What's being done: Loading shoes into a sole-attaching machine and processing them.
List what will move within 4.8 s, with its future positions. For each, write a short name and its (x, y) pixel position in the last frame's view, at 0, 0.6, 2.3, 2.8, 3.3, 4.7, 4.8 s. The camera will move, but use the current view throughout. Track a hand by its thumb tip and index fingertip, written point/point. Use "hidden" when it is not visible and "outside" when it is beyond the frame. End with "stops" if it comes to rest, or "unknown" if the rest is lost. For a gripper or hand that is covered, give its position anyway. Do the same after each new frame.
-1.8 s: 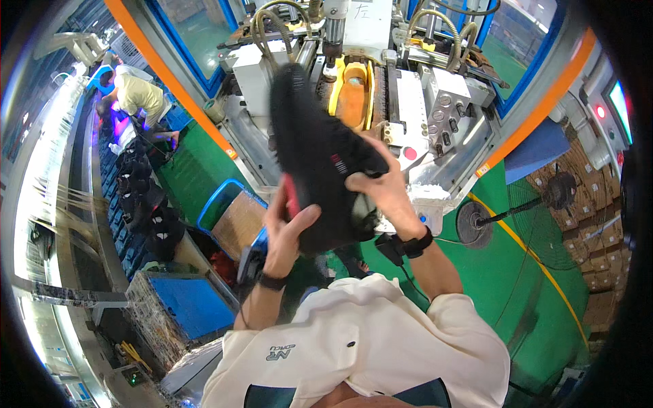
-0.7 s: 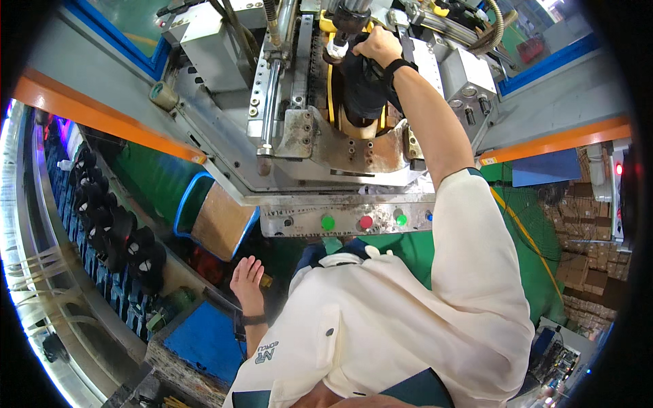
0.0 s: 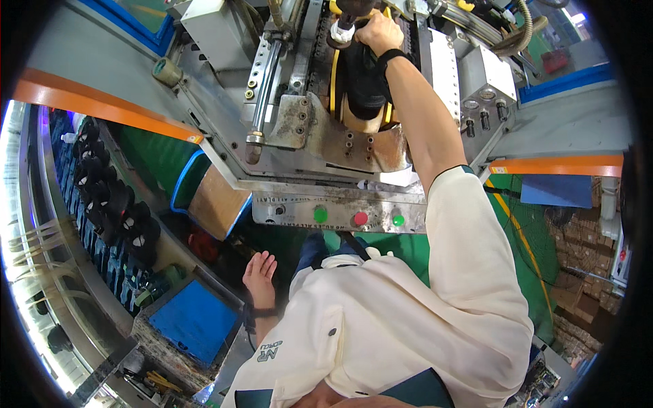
left hand: (256, 256)/(259, 253) (256, 256)/(260, 252) (316, 307)/(309, 271) (317, 335)/(319, 303) (355, 327)/(359, 295) (370, 55)/(360, 48) (360, 59)/(354, 59)
right hand: (362, 31)/(372, 24) (355, 45)/(384, 33) (319, 274)/(313, 267) (302, 290)/(306, 285) (348, 277)/(352, 276) (425, 275)/(420, 277) (427, 268)/(422, 270)

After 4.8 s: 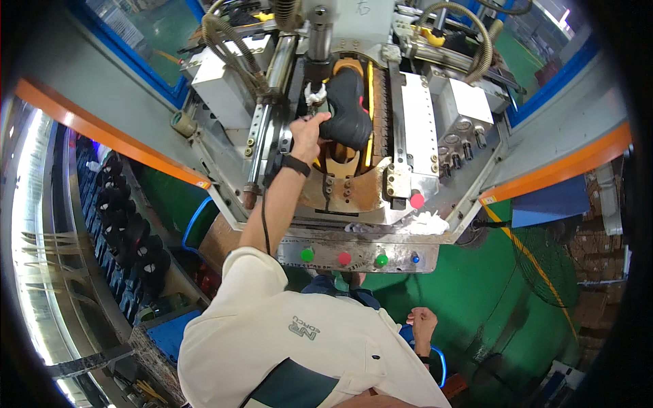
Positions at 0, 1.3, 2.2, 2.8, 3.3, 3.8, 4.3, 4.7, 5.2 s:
black shoe with red sole accent: (345, 108) (263, 407) stops
black shoe with red sole accent: hidden hidden hidden hidden hidden hidden (311, 328) (365, 125) (337, 113)
left hand: (328, 113)/(325, 113) outside outside outside outside outside (308, 305)/(292, 253) (301, 243)/(304, 220) (216, 288)/(220, 285)
right hand: (417, 307)/(413, 309) (275, 315)/(277, 314) unknown

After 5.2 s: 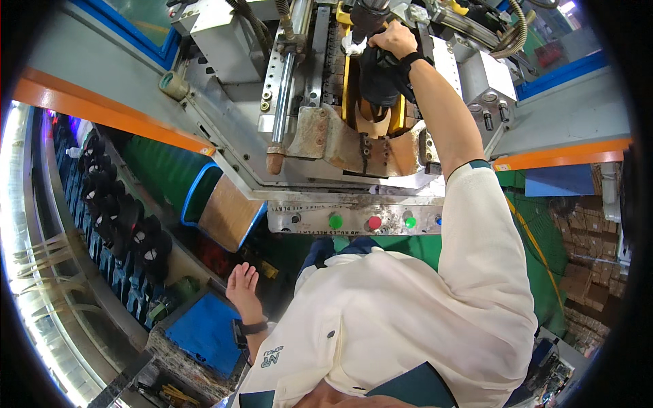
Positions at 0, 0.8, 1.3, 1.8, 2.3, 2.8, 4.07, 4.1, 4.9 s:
black shoe with red sole accent: (380, 71) (386, 86) (386, 86) (386, 86) (386, 86) (386, 86) hidden hidden hidden
black shoe with red sole accent: hidden hidden hidden hidden hidden hidden (409, 78) (404, 77) (335, 284)
left hand: (239, 270)/(241, 265) (293, 294)/(293, 288) (299, 314)/(298, 308) (310, 308)/(307, 301) (268, 352)/(265, 344) (334, 302)/(357, 293) (423, 93)/(399, 79) (418, 93)/(395, 80) (329, 330)/(317, 316)
right hand: (371, 43)/(386, 35) (319, 204)/(318, 197) (313, 214)/(310, 204) outside outside (343, 311)/(336, 306) (421, 310)/(419, 310) (420, 310)/(418, 310) (393, 212)/(387, 211)

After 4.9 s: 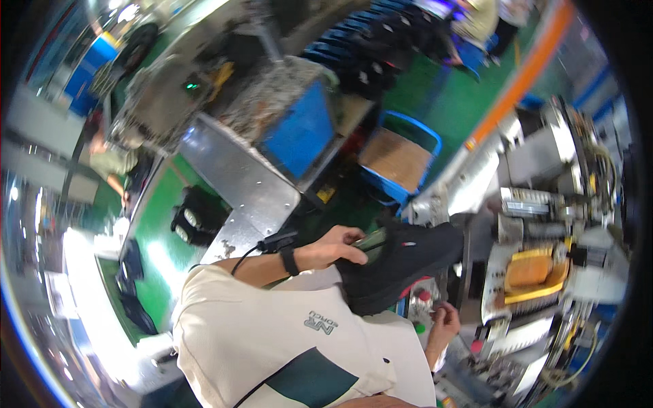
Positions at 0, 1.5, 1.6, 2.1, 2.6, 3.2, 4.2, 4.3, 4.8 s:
black shoe with red sole accent: (396, 263) (172, 185) (172, 185) (172, 185) (172, 185) hidden hidden hidden hidden
black shoe with red sole accent: hidden (148, 37) (153, 30) (155, 32) (126, 44) (405, 222) (533, 288) (531, 286) (521, 271)
left hand: (363, 260)/(372, 246) (171, 180)/(162, 180) (173, 178)/(169, 177) (194, 187)/(196, 189) (138, 115)/(160, 77) (367, 144)/(421, 165) (442, 185)/(439, 191) (418, 168)/(415, 172) (409, 183)/(407, 187)
right hand: (442, 308)/(442, 304) (152, 32)/(143, 26) (166, 20)/(151, 17) (173, 24)/(147, 19) (163, 34)/(123, 22) (418, 282)/(473, 234) (554, 278)/(561, 293) (553, 277)/(560, 291) (545, 266)/(549, 276)

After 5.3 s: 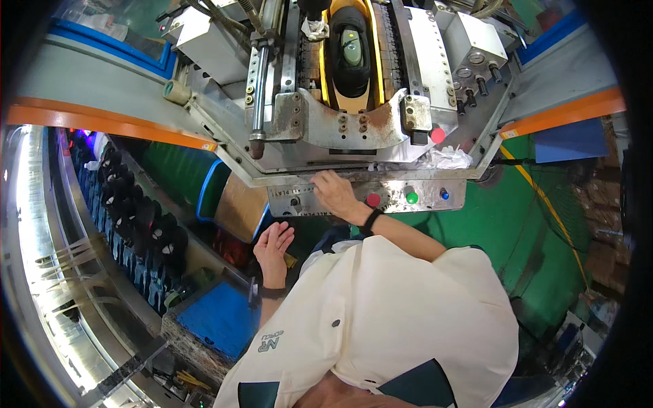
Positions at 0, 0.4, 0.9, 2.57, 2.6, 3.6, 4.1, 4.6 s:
black shoe with red sole accent: hidden hidden hidden (525, 81) (525, 81) (376, 57) (364, 121) (325, 334)
left hand: (273, 228)/(279, 225) (276, 237)/(281, 234) (309, 230)/(315, 223) (471, 225)/(463, 197) (477, 222)/(470, 197) (364, 65)/(348, 59) (346, 138)/(346, 134) (331, 336)/(326, 327)
right hand: (317, 188)/(314, 179) (321, 192)/(320, 182) (378, 221)/(374, 216) (461, 197)/(459, 190) (465, 195)/(462, 189) (444, 270)/(445, 267) (454, 244)/(452, 241) (356, 208)/(352, 209)

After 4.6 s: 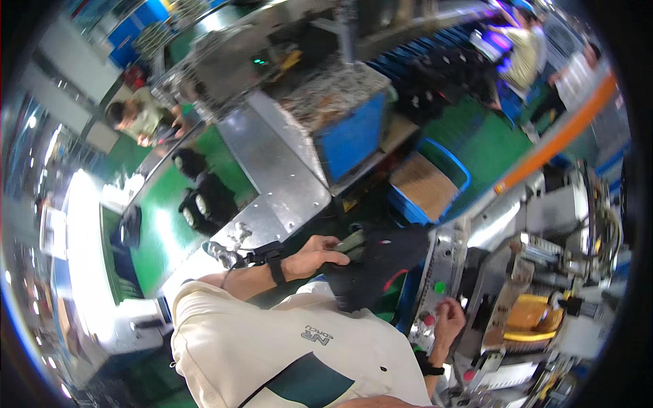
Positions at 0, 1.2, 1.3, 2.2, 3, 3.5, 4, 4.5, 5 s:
black shoe with red sole accent: (375, 263) (194, 149) (201, 142) hidden hidden hidden hidden hidden hidden
black shoe with red sole accent: hidden hidden outside (282, 44) (513, 345) (531, 332) (517, 314) (531, 314) (531, 314)
left hand: (345, 259)/(348, 253) (208, 154)/(199, 156) (211, 152)/(200, 154) (273, 57)/(346, 52) (506, 341)/(517, 328) (509, 283)/(512, 283) (426, 199)/(424, 201) (418, 228)/(416, 230) (422, 228)/(420, 231)

